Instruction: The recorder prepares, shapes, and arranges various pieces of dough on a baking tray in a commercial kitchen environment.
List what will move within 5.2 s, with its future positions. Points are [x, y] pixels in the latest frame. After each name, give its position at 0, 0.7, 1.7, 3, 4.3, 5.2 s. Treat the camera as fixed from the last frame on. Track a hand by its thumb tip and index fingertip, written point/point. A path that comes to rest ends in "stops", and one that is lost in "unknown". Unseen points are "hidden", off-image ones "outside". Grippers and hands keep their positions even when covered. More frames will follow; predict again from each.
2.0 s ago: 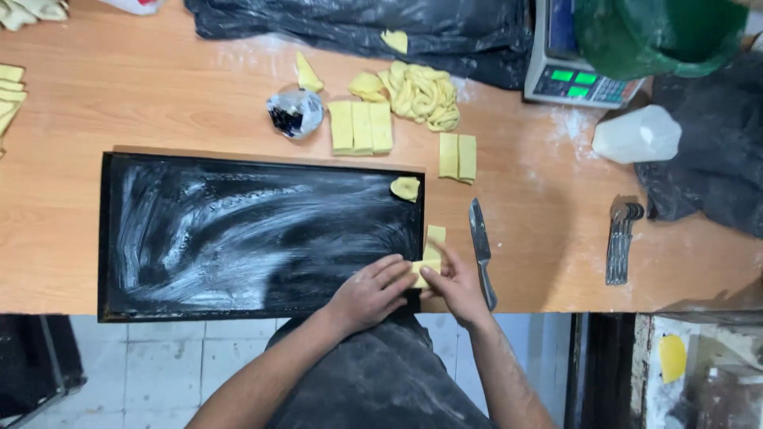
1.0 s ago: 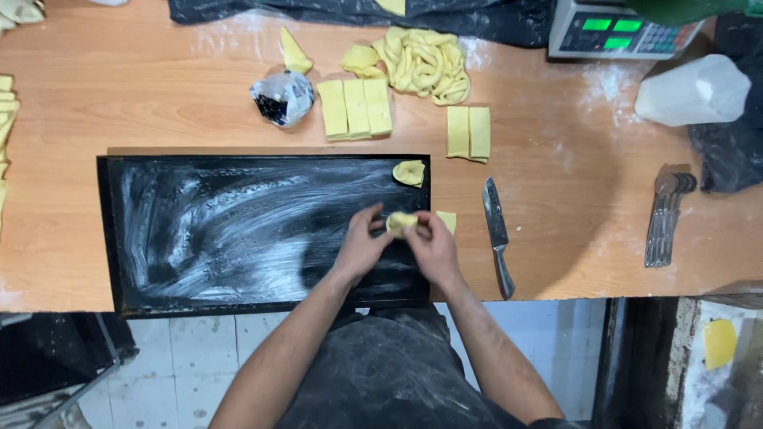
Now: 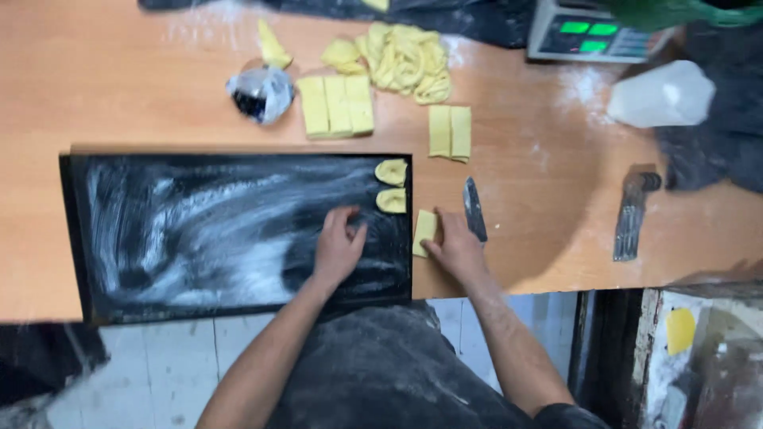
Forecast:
yellow dough strip: [424, 232] [407, 281] [398, 245] [408, 239] stops
yellow dough strip: [359, 102] [359, 102] [359, 102] [368, 107] [415, 293] [399, 259]
left hand: [365, 227]/[356, 209] [373, 321]/[386, 299] [388, 251]/[379, 232] [312, 228]/[306, 212] [396, 297]/[395, 280] [397, 259]/[388, 250]
right hand: [430, 240]/[439, 214] [409, 283]/[415, 262] [407, 251]/[408, 236] [369, 115]/[372, 93] [422, 300]/[424, 282] [409, 270]/[405, 260]

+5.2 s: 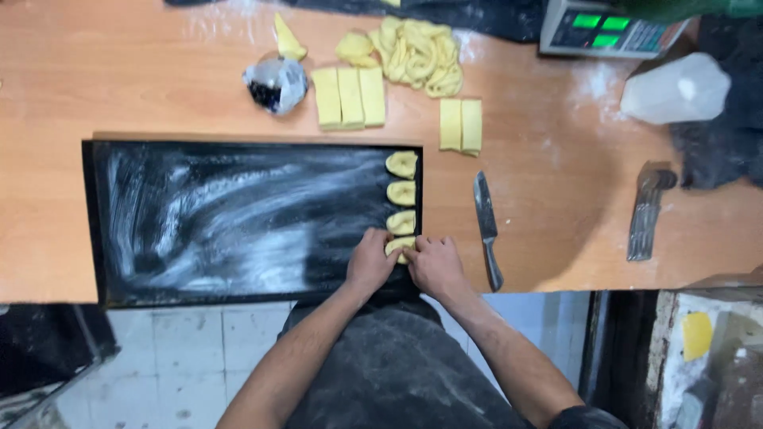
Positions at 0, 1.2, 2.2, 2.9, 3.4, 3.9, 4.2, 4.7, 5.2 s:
yellow dough strip: [372, 95] [392, 99] [420, 283] [399, 280] [402, 274] [410, 276] stops
yellow dough strip: hidden hidden [394, 111] [394, 111] [394, 111] [394, 111] [389, 102] [396, 101] [450, 282]
left hand: [398, 246]/[390, 237] [357, 226]/[356, 208] [422, 283]/[425, 286] [404, 287]/[390, 276] [393, 268]/[377, 256] [352, 253]/[351, 245] [394, 294]/[406, 284] [398, 288]/[408, 272] [419, 291]/[419, 268]
right hand: [411, 257]/[407, 247] [389, 110]/[395, 99] [440, 306]/[450, 281] [410, 293]/[421, 279] [418, 284]/[416, 274] [405, 104]/[402, 78] [396, 104]/[396, 85] [397, 100]/[404, 90] [453, 288]/[453, 262]

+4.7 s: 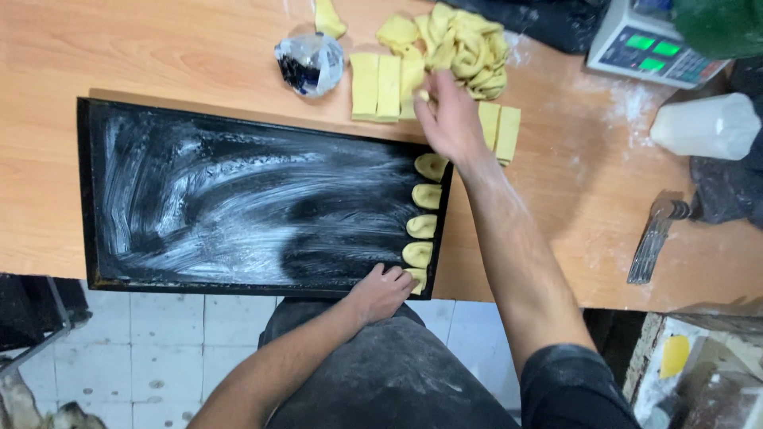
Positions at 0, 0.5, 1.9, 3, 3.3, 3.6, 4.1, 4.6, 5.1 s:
yellow dough strip: [421, 95] [459, 297] [400, 222] [400, 167] stops
yellow dough strip: hidden [410, 100] [410, 100] [410, 100] [414, 97] [418, 106] [432, 246] [416, 270] [392, 208]
left hand: [401, 295]/[412, 278] [426, 308]/[427, 282] [383, 227]/[390, 210] [358, 174]/[351, 163] [331, 201]/[327, 191] [353, 216]/[351, 199] [416, 270]/[429, 256] [410, 268]/[415, 270] [393, 216]/[388, 201]
right hand: [422, 94]/[431, 84] [464, 310]/[466, 280] [409, 237]/[413, 219] [426, 88]/[424, 63] [418, 92]/[425, 79] [425, 94]/[429, 85] [447, 247]/[441, 229] [427, 299]/[434, 279] [404, 218]/[415, 201]

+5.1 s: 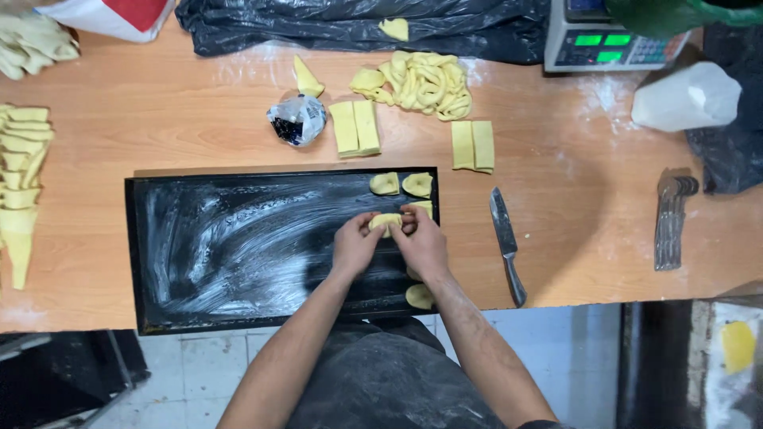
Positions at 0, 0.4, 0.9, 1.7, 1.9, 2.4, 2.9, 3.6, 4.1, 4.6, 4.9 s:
yellow dough strip: [385, 222] [385, 201] [391, 215] stops
yellow dough strip: [366, 125] [366, 125] [366, 125] [421, 238] [426, 272] [407, 286] [382, 243] [388, 244] stops
yellow dough strip: hidden hidden hidden [374, 134] [374, 134] [374, 134] [374, 134] [374, 134] [384, 133] [400, 124] [415, 237]
left hand: [384, 228]/[379, 215] [379, 199]/[368, 186] [370, 202]/[363, 189] [393, 250]/[405, 238] [415, 282]/[417, 272] [400, 288]/[410, 286] [380, 247]/[371, 237] [372, 236]/[362, 227] [327, 234]/[324, 225] [350, 225]/[337, 197] [389, 251]/[403, 236]
right hand: [391, 226]/[401, 210] [387, 207]/[386, 194] [377, 112]/[375, 96] [422, 235]/[419, 222] [430, 274]/[435, 256] [419, 315]/[423, 292] [385, 249]/[399, 240] [390, 192]/[389, 183] [373, 144]/[380, 137] [411, 122]/[407, 120] [433, 228]/[419, 220]

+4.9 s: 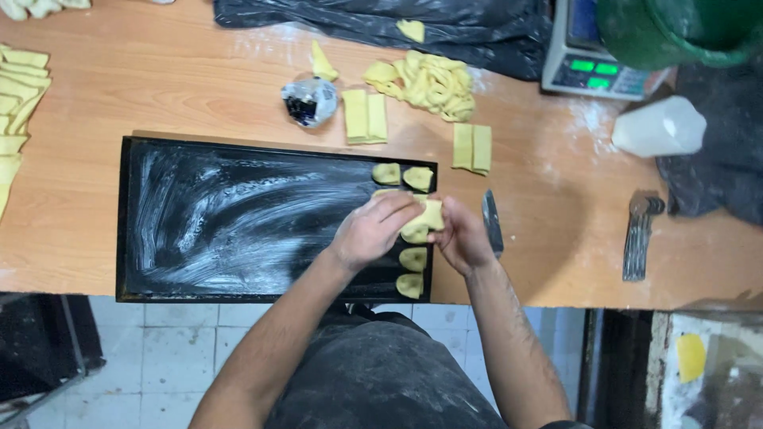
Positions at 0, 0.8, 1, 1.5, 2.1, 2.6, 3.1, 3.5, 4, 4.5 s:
yellow dough strip: [424, 216] [442, 284] [409, 284] [373, 245] [381, 246] [385, 254] stops
yellow dough strip: [377, 117] [377, 117] [377, 117] [377, 117] [377, 117] [401, 98] [389, 262] [371, 293] [374, 297] [380, 267]
left hand: [401, 226]/[418, 209] [429, 285]/[436, 280] [394, 286]/[390, 265] [372, 244]/[364, 236] [381, 250]/[373, 232] [388, 252]/[373, 237] [372, 269]/[375, 248] [351, 318]/[350, 308] [351, 307]/[352, 291] [383, 271]/[367, 267]
right hand: [446, 205]/[431, 198] [444, 313]/[459, 286] [416, 295]/[420, 278] [379, 260]/[380, 249] [382, 146]/[388, 142] [405, 89]/[404, 86] [394, 256]/[396, 240] [363, 319]/[374, 296] [368, 318]/[372, 301] [384, 269]/[403, 259]

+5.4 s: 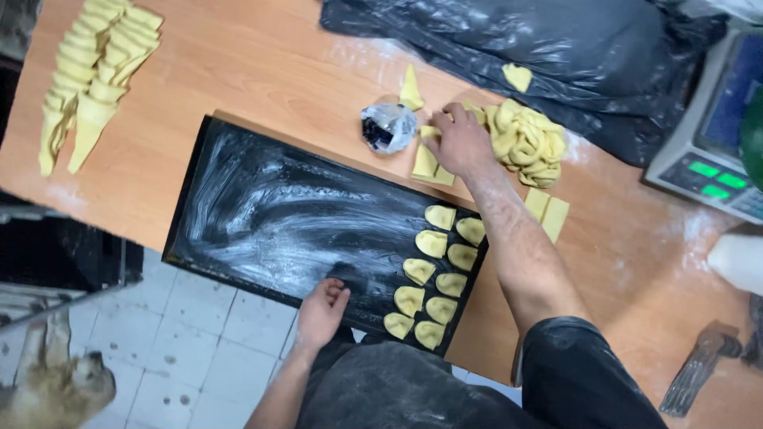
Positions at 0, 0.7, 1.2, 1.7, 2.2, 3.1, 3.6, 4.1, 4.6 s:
yellow dough strip: [427, 153] [435, 161] [398, 245] [385, 253] [382, 231] [408, 196] [412, 205] stops
yellow dough strip: hidden hidden [427, 153] [427, 153] [427, 153] [427, 153] [430, 151] [470, 160] [462, 240]
left hand: [349, 291]/[342, 285] [399, 310]/[396, 294] [379, 272]/[382, 254] [373, 261]/[369, 261] [373, 224]/[383, 211] [403, 194]/[393, 184] [387, 218]/[395, 201] [407, 221]/[407, 201] [404, 230]/[411, 203]
right hand: [421, 140]/[433, 118] [430, 182]/[438, 167] [419, 236]/[412, 222] [380, 265]/[398, 250] [380, 236]/[389, 217] [415, 201]/[415, 191] [420, 161]/[426, 150] [491, 137]/[487, 128] [460, 232]/[475, 219]

